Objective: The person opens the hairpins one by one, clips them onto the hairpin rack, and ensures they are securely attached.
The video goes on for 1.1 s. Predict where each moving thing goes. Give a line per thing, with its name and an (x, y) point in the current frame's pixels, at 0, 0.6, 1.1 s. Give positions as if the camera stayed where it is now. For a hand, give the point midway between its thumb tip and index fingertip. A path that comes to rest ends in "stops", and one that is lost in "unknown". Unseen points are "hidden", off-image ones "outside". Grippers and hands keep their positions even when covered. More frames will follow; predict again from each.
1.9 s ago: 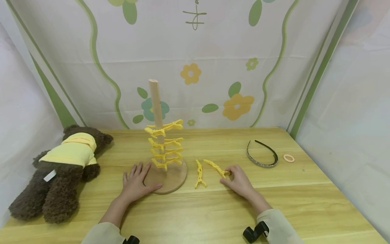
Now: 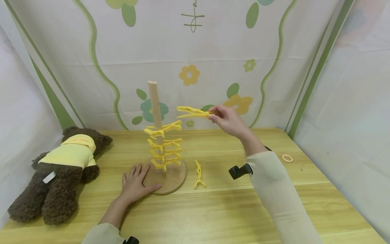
yellow hair clip: (196, 112) (169, 115) hidden
right hand: (208, 116) (182, 116) unknown

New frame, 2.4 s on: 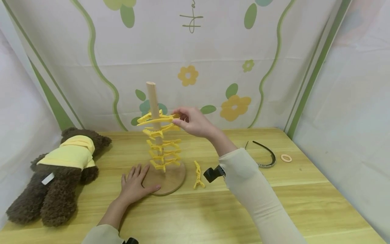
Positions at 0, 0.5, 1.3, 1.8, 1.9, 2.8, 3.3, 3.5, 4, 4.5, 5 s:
yellow hair clip: (198, 175) (198, 175) (198, 175) (198, 175) (198, 175) (199, 175) (199, 172) (201, 172) (202, 171) (204, 169) (208, 160)
right hand: (170, 119) (173, 117) (203, 148) (204, 167) (204, 169) (202, 185) (207, 181) (209, 179) (204, 181) (208, 178) (215, 166)

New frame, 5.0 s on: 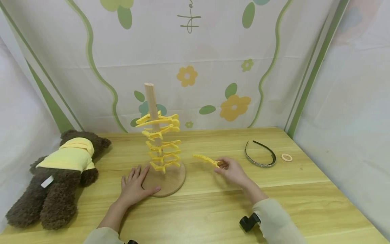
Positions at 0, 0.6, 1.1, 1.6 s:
yellow hair clip: (208, 160) (210, 135) (206, 112) hidden
right hand: (215, 167) (221, 141) (219, 116) unknown

